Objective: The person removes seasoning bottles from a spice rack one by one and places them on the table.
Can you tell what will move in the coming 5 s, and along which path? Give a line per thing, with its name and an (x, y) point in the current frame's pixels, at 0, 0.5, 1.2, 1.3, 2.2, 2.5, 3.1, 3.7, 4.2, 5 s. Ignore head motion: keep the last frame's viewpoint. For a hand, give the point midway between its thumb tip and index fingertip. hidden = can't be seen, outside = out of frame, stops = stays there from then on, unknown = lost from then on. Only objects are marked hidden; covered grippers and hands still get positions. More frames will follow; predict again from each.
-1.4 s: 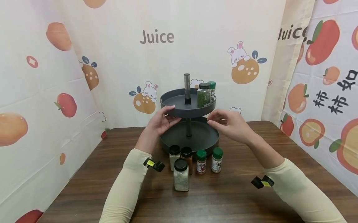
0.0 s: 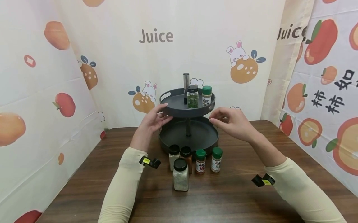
green-capped seasoning bottle with white label: (207, 97) (207, 97) (202, 98) (202, 99) (199, 99) (199, 99) (199, 99) (198, 99) (198, 99) (199, 93)
black-capped jar of green herbs: (192, 97) (193, 97) (188, 98) (187, 98) (184, 98) stops
left hand: (167, 103) (175, 106) (171, 105) stops
right hand: (212, 121) (212, 119) (211, 120) (212, 120) (210, 120) (212, 118) (207, 103) (196, 97) (195, 97) (195, 88)

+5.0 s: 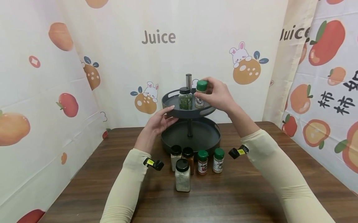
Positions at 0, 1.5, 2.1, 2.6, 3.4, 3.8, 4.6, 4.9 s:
green-capped seasoning bottle with white label: (200, 94) (204, 116) (203, 131) (202, 148) (200, 165) (201, 174) stops
right hand: (197, 89) (201, 111) (199, 128) (198, 146) (196, 165) (197, 174) (198, 177) (198, 177)

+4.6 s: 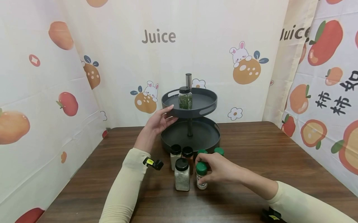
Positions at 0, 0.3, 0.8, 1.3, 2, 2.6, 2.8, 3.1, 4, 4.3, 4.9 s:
right hand: (198, 177) (198, 176) (198, 175) (200, 166) (196, 144) (198, 116) (197, 109) (196, 101) (189, 95) (187, 95) (184, 95)

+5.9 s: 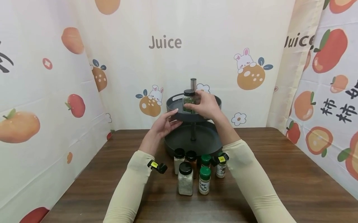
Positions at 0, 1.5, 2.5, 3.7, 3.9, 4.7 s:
black-capped jar of green herbs: (190, 102) (203, 101) (202, 107) (203, 112) (205, 112) (206, 125)
right hand: (188, 99) (203, 97) (201, 104) (203, 107) (205, 108) (206, 119)

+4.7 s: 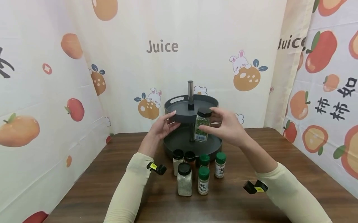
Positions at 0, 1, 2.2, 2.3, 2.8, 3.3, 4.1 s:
black-capped jar of green herbs: (202, 125) (208, 145) (219, 160) (219, 161) (218, 169) (214, 179) (213, 180)
right hand: (203, 119) (206, 141) (217, 157) (216, 158) (216, 168) (211, 178) (211, 178)

